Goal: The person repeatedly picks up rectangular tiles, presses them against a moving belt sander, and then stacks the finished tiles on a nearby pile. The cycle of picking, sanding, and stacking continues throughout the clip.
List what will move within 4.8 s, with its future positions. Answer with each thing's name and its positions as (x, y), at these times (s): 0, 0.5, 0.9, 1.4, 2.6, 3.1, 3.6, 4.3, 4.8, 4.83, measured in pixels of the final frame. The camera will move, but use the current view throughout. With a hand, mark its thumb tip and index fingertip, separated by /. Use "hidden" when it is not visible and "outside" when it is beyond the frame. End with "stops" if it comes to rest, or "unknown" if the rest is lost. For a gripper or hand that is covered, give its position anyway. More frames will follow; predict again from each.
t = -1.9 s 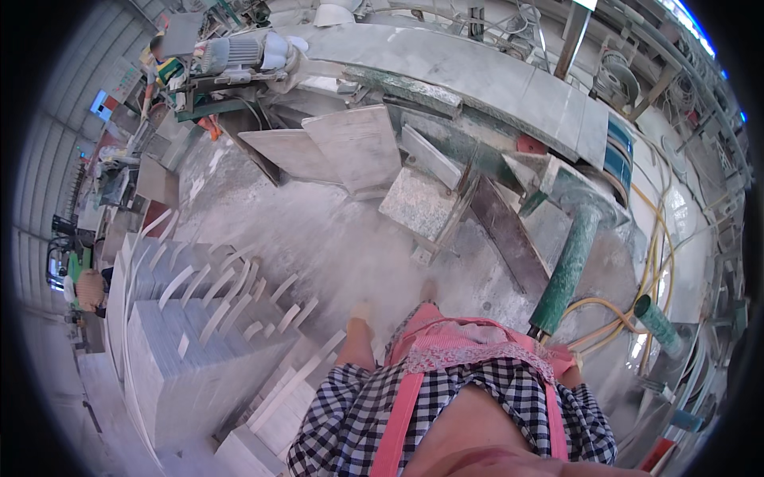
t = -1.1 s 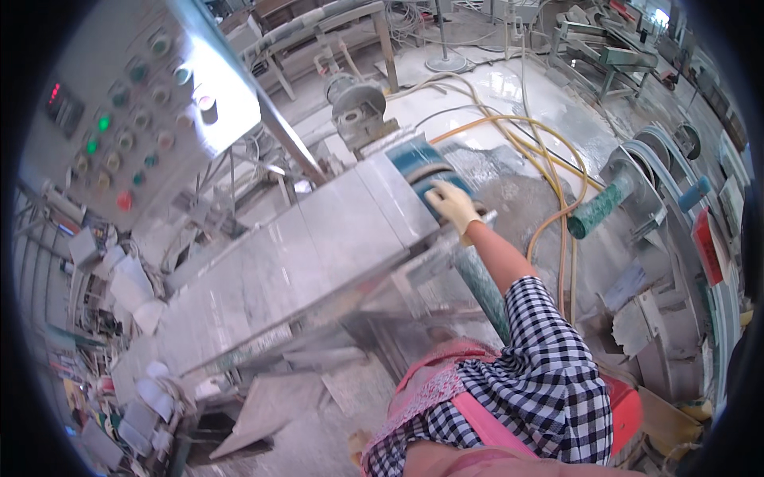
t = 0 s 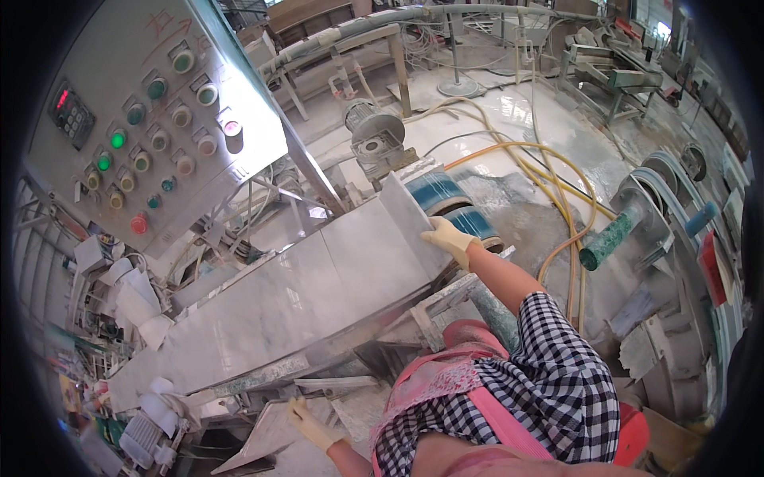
bunch of grey marble tiles: (414, 227) (414, 208) (416, 206) (419, 203) (395, 213) (393, 211) (378, 226) (374, 220) stops
grey marble tile: hidden hidden hidden hidden (377, 258) (376, 258) (360, 262) hidden hidden hidden
grey marble tile: hidden hidden hidden hidden hidden hidden hidden (346, 278) (353, 263) (359, 260)
left hand: (297, 405)/(296, 399) (355, 282)/(344, 274) (412, 234)/(376, 223) (412, 229)/(377, 218) (389, 233)/(363, 225) (386, 245)/(354, 234) (345, 258)/(344, 252) (362, 265)/(329, 255) (333, 250)/(335, 243) (339, 247)/(341, 241)
right hand: (419, 235)/(415, 225) (430, 228)/(427, 223) (431, 229)/(428, 226) (435, 226)/(430, 224) (411, 241)/(413, 233) (412, 243)/(414, 235) (392, 247)/(396, 239) (397, 248)/(396, 242) (386, 245)/(396, 239) (385, 246)/(396, 238)

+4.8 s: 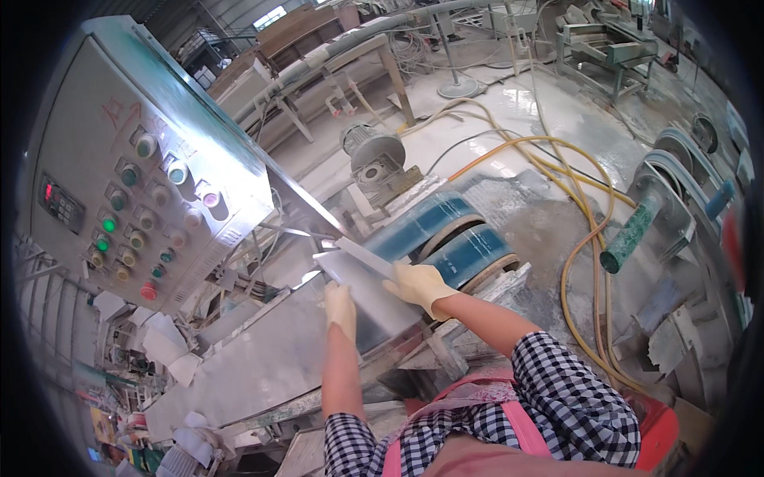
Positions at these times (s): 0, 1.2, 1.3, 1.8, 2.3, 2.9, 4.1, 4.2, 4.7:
bunch of grey marble tiles: (372, 261) (377, 260) (376, 259) (377, 259) (380, 258) (383, 257) (397, 301) (395, 300) (406, 294)
grey marble tile: hidden (333, 316) (357, 299) hidden hidden hidden hidden hidden hidden
grey marble tile: hidden hidden hidden (307, 338) (306, 338) (383, 285) hidden hidden hidden
left hand: (347, 284)/(349, 277) (318, 302)/(323, 295) (335, 292)/(340, 286) (326, 317)/(299, 310) (318, 325)/(305, 323) (362, 278)/(369, 274) (382, 330)/(366, 314) (383, 327)/(365, 312) (357, 311)/(342, 291)
right hand: (389, 284)/(400, 273) (396, 278)/(406, 270) (392, 282)/(407, 269) (399, 284)/(410, 267) (403, 282)/(414, 266) (397, 285)/(416, 261) (431, 307)/(407, 286) (433, 304)/(406, 279) (448, 288)/(453, 238)

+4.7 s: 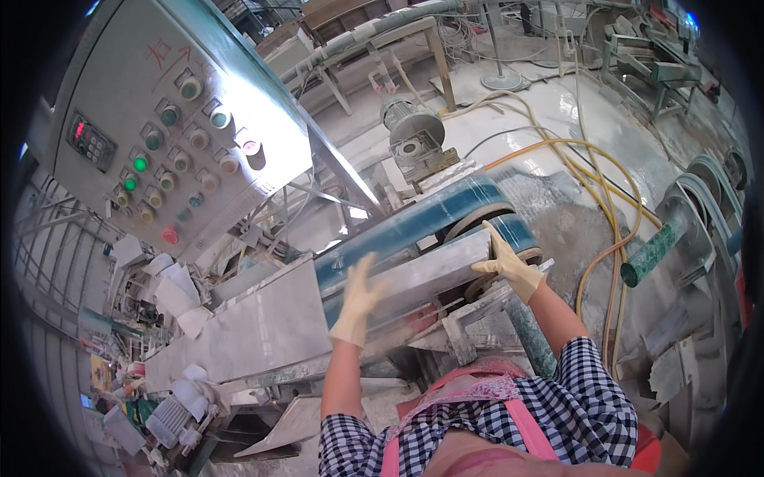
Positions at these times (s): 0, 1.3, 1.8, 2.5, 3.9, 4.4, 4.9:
bunch of grey marble tiles: (430, 270) (433, 266) (434, 263) (439, 255) (449, 244) (452, 248) (456, 221)
left hand: (379, 280)/(367, 259) (363, 275)/(370, 266) (367, 271)/(378, 265) (370, 264)/(383, 257) (408, 284)/(396, 262) (415, 287)/(406, 263) (423, 269)/(408, 251)
right hand: (472, 270)/(484, 221) (477, 258)/(486, 219) (489, 237)/(487, 216) (496, 224)/(494, 209) (504, 241)/(499, 199) (505, 247)/(499, 220) (493, 229)/(490, 218)

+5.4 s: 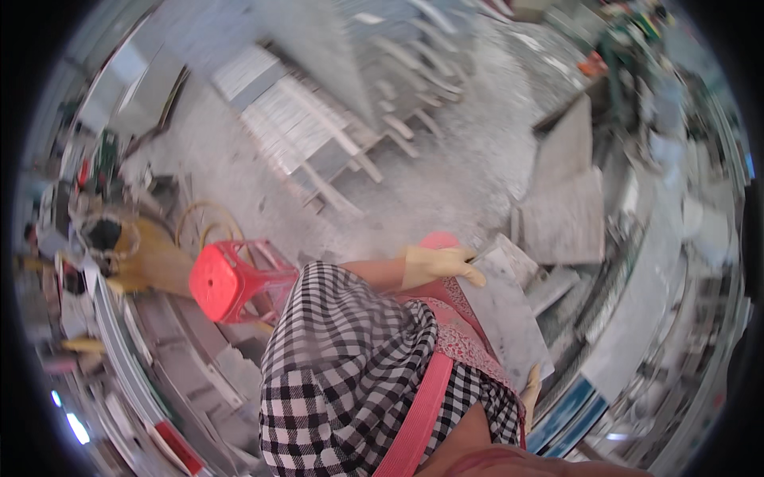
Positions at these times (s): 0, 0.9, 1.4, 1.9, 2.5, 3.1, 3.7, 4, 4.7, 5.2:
bunch of grey marble tiles: (507, 324) (267, 107) (242, 74) (247, 61) (250, 63) (249, 72) (282, 94) (257, 81) (251, 62) (262, 36)
left hand: (481, 286)/(479, 264) (269, 154)/(275, 158) (252, 129)/(262, 133) (256, 114)/(256, 114) (246, 96)/(254, 104) (242, 113)/(253, 114) (241, 125)/(258, 129) (254, 111)/(256, 119) (249, 112)/(253, 129) (233, 180)/(234, 188)
right hand: (535, 363)/(526, 354) (366, 129)/(370, 138) (325, 111)/(339, 118) (297, 71)/(302, 65) (299, 56)/(309, 54) (292, 56)/(305, 63) (301, 59)/(314, 69) (302, 61)/(314, 72) (298, 64)/(311, 69) (371, 198)/(383, 201)

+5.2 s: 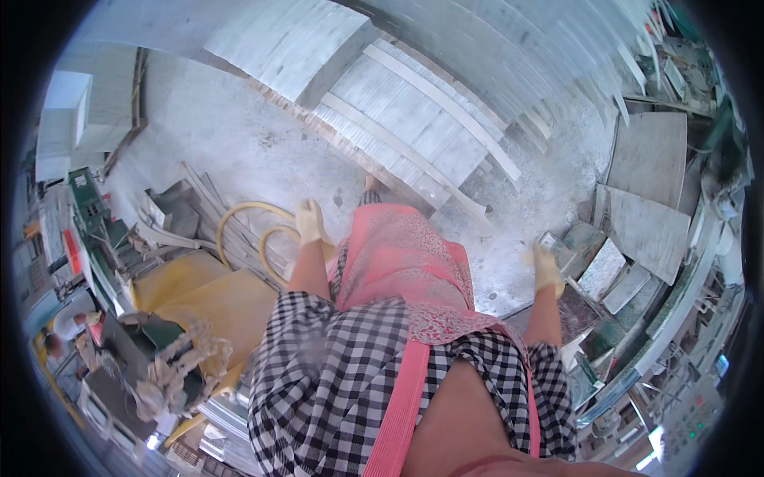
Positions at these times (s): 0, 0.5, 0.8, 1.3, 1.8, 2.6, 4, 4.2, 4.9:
left hand: (316, 211)/(316, 215) (385, 70)/(383, 72) (445, 49)/(443, 52) (482, 25)/(475, 28) (459, 31)/(454, 32) (480, 42)/(473, 43) (604, 25)/(591, 14) (583, 4)/outside outside
right hand: (535, 275)/(540, 267) (478, 263)/(474, 264) (501, 235)/(496, 233) (518, 244)/(506, 241) (527, 258)/(515, 256) (556, 249)/(543, 248) (685, 240)/(679, 247) (681, 239)/(675, 247) (696, 245)/(694, 251)

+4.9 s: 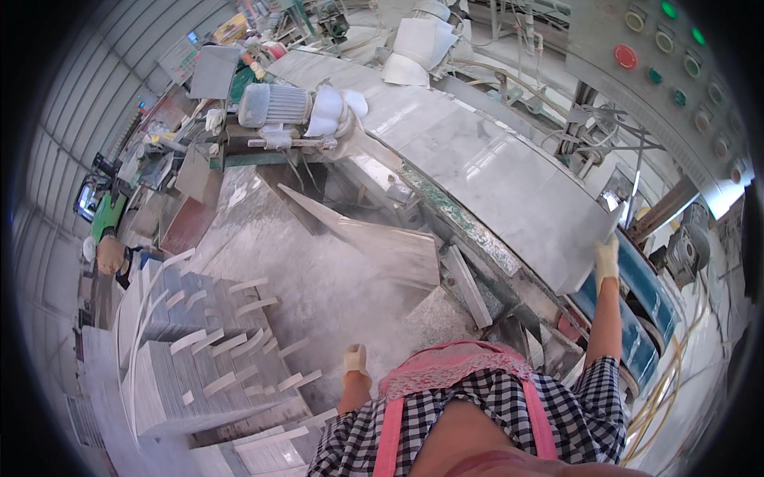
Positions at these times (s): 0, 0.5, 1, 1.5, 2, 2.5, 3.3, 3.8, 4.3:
bunch of grey marble tiles: (593, 250) (615, 266) (609, 250) (618, 255) (606, 243) (614, 228) (614, 212) (627, 214) (631, 219)
grey marble tile: hidden (571, 243) (554, 231) (555, 221) (584, 241) hidden hidden hidden hidden
grey marble tile: hidden hidden hidden hidden hidden hidden (524, 187) (519, 179) (597, 233)
left hand: (361, 343)/(358, 344) (398, 238)/(404, 230) (570, 244)/(565, 208) (567, 214)/(564, 204) (583, 217)/(586, 220) (556, 216)/(550, 189) (545, 201)/(538, 176) (534, 173)/(532, 167) (596, 216)/(599, 223)
right hand: (595, 241)/(604, 230) (613, 268)/(618, 262) (595, 264)/(600, 259) (598, 266)/(601, 262) (587, 242)/(594, 242) (593, 255)/(600, 248) (596, 234)/(607, 225) (610, 235)/(611, 238) (601, 231)/(617, 239)

